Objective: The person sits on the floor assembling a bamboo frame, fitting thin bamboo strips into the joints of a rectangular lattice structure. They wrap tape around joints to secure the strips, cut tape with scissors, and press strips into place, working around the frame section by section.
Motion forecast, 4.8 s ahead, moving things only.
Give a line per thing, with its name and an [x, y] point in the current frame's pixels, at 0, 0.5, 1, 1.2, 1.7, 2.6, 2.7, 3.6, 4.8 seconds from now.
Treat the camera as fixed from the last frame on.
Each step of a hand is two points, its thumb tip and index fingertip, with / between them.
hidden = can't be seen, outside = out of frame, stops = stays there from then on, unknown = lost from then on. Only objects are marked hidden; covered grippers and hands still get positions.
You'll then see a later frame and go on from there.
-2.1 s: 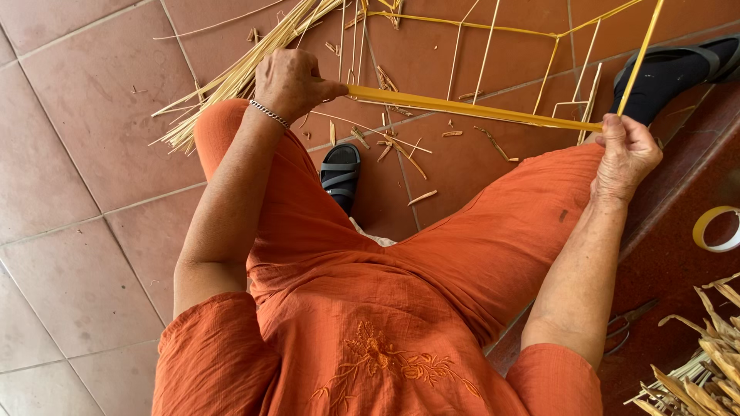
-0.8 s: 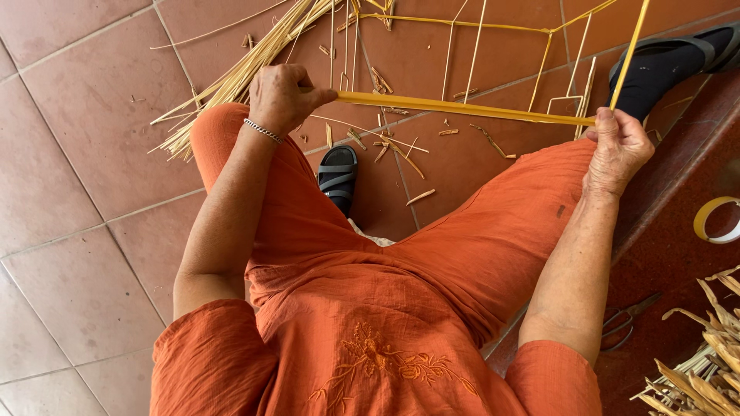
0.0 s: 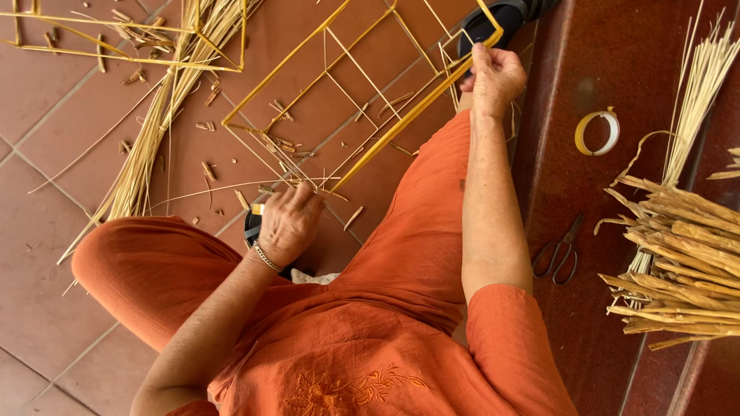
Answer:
right hand: [479, 41]/[483, 48] [446, 71]/[444, 72] [405, 112]/[405, 104] [391, 125]/[392, 112] [374, 143]/[370, 148] [331, 185]/[318, 184] [331, 185]/[317, 183] [412, 114]/[409, 106] [470, 38]/[463, 34]

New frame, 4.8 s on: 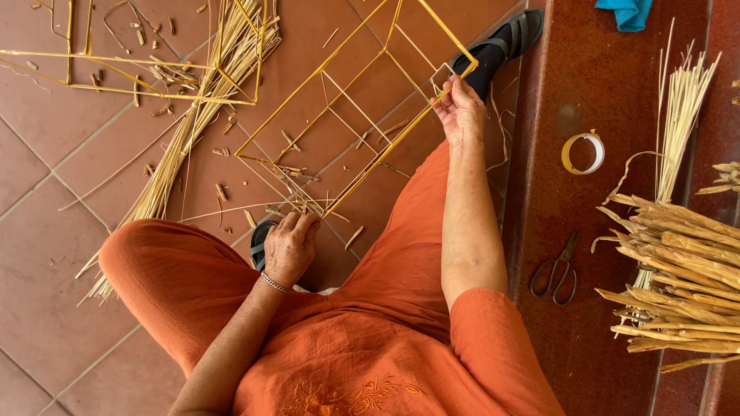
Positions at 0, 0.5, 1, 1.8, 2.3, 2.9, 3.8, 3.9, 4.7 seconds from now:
rectangular bamboo lattice frame: [356, 104] [357, 105] [357, 99] [359, 100] [358, 100] [356, 100] [361, 101] [360, 100] [303, 64]
yellow tape roll with orange-printed core: hidden hidden hidden hidden hidden hidden [319, 230] [321, 229] [329, 141]
left hand: [317, 225]/[317, 220] [320, 223]/[319, 219] [321, 222]/[320, 217] [324, 219]/[322, 216] [325, 218]/[321, 215] [326, 217]/[324, 212] [311, 230]/[309, 231] [312, 225]/[310, 227] [287, 157]/[316, 142]
right hand: [457, 72]/[452, 69] [421, 113]/[414, 115] [417, 118]/[405, 123] [401, 137]/[395, 132] [400, 137]/[389, 143] [351, 187]/[337, 187] [321, 213]/[330, 211] [321, 210]/[329, 211] [400, 65]/[399, 78]

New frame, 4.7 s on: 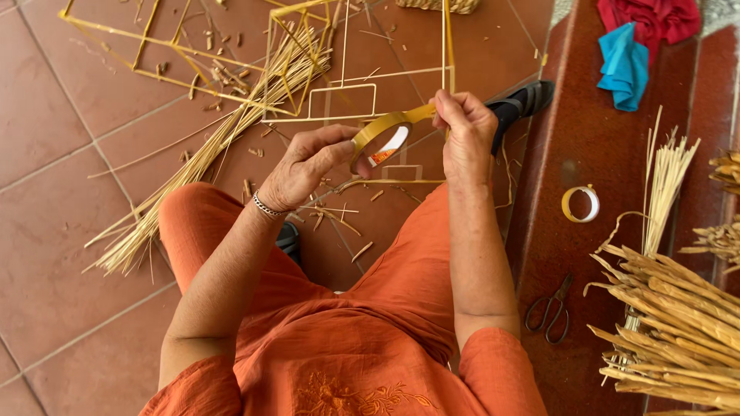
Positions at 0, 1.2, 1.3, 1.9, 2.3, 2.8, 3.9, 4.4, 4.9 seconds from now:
rectangular bamboo lattice frame: [364, 81] [404, 109] [403, 109] [405, 108] [406, 109] [404, 102] [414, 106] stops
yellow tape roll with orange-printed core: [383, 140] [298, 163] [298, 162] [277, 151] [262, 144] [272, 143] [329, 180] [332, 179] [325, 184]
left hand: [346, 146]/[369, 141] [309, 153]/[294, 153] [313, 155]/[291, 152] [320, 151]/[315, 132] [343, 157]/[327, 152] [342, 159]/[330, 158] [385, 196]/[376, 197] [388, 195]/[382, 193] [382, 197]/[387, 188]
right hand: [444, 95]/[441, 105] [482, 159]/[487, 160] [485, 160]/[488, 160] [484, 157]/[492, 155] [432, 164]/[443, 155] [453, 160]/[472, 156] [467, 155]/[454, 138] [464, 155]/[453, 150] [428, 168]/[429, 159]

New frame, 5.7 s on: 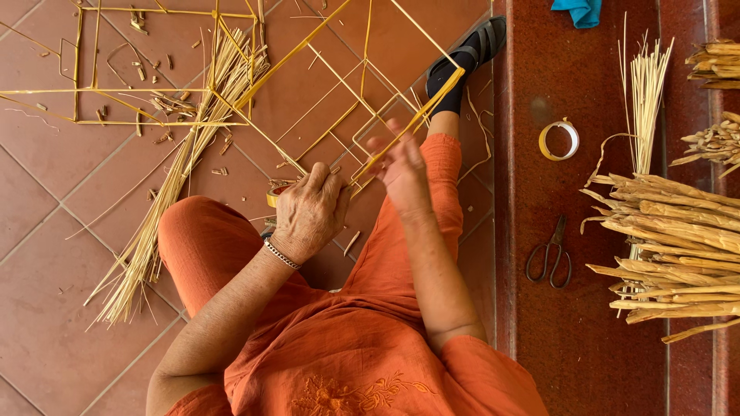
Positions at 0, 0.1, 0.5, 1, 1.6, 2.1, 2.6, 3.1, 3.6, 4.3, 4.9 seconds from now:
rectangular bamboo lattice frame: [349, 83] [350, 82] [349, 81] [349, 85] [351, 89] [348, 97] [357, 111] [362, 77] [326, 113] [330, 115] [331, 117]
yellow tape roll with orange-printed core: [280, 194] [281, 197] [280, 197] [281, 200] [295, 198] [319, 192] [332, 229] [328, 166] [369, 156] [318, 178] [227, 202]
left hand: [349, 189]/[337, 190] [349, 190]/[338, 192] [348, 189]/[339, 190] [347, 192]/[339, 193] [361, 206]/[344, 191] [317, 216]/[309, 201] [315, 229]/[317, 234] [306, 180]/[327, 182] [355, 158]/[365, 161] [312, 167]/[309, 185] [231, 193]/[220, 199]
right hand: [400, 144]/[387, 129] [433, 123]/[415, 106] [437, 105]/[432, 99] [461, 79]/[450, 69] [460, 83]/[456, 96] [338, 193]/[339, 189] [340, 204]/[348, 200] [375, 97]/[380, 103] [434, 109]/[426, 115] [432, 135]/[433, 134] [444, 130]/[444, 129]

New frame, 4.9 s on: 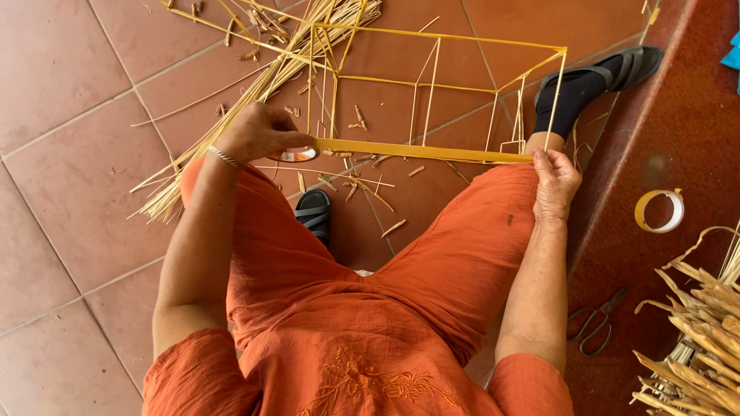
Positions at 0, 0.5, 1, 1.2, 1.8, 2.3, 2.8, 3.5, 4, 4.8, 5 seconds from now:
rectangular bamboo lattice frame: [430, 98] [432, 96] [435, 92] [445, 85] [443, 96] stops
yellow tape roll with orange-printed core: [297, 150] [293, 146] [280, 143] [275, 142] [314, 173] stops
left hand: [305, 144]/[291, 144] [310, 143]/[290, 141] [320, 145]/[319, 137] [335, 145]/[332, 146] [365, 186]/[360, 189] [370, 184]/[365, 183] [369, 188]/[370, 185] [377, 189]/[369, 185] [373, 186]/[365, 181] [366, 188]/[364, 184] [368, 190]/[364, 185]
right hand: [537, 152]/[537, 150] [538, 151]/[539, 149] [548, 137]/[561, 145] [559, 117]/[562, 126] [519, 120]/[540, 109] [471, 139]/[472, 129] [464, 143]/[462, 146] [407, 162]/[406, 155] [373, 172]/[373, 165] [508, 109]/[487, 113] [527, 100]/[506, 103]

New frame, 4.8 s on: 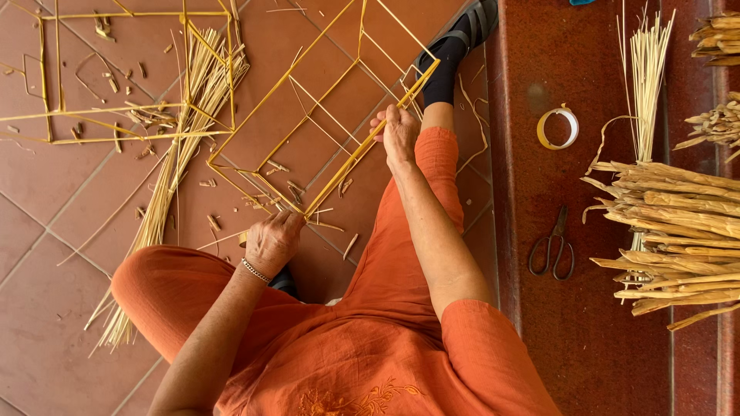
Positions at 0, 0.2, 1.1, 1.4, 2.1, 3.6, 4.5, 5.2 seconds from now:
rectangular bamboo lattice frame: [326, 116] [325, 111] [323, 113] [331, 112] [342, 98] stops
yellow tape roll with orange-printed core: [245, 238] [245, 239] hidden hidden [242, 215] [308, 219] [308, 235] [319, 212]
black metal scissors: [554, 244] [554, 244] [554, 244] [554, 244] [546, 242] [351, 233] [340, 240] [547, 240]
left hand: [302, 223]/[297, 221] [302, 225]/[296, 223] [295, 228]/[289, 229] [294, 223]/[283, 226] [291, 193]/[297, 188] [311, 206]/[306, 207] [312, 222]/[308, 221] [320, 199]/[313, 198]
right hand: [393, 100]/[379, 111] [406, 85]/[392, 94] [430, 62]/[413, 68] [421, 63]/[413, 77] [534, 247]/[554, 239] [353, 236]/[348, 221] [338, 248]/[338, 213] [534, 240]/[562, 234]

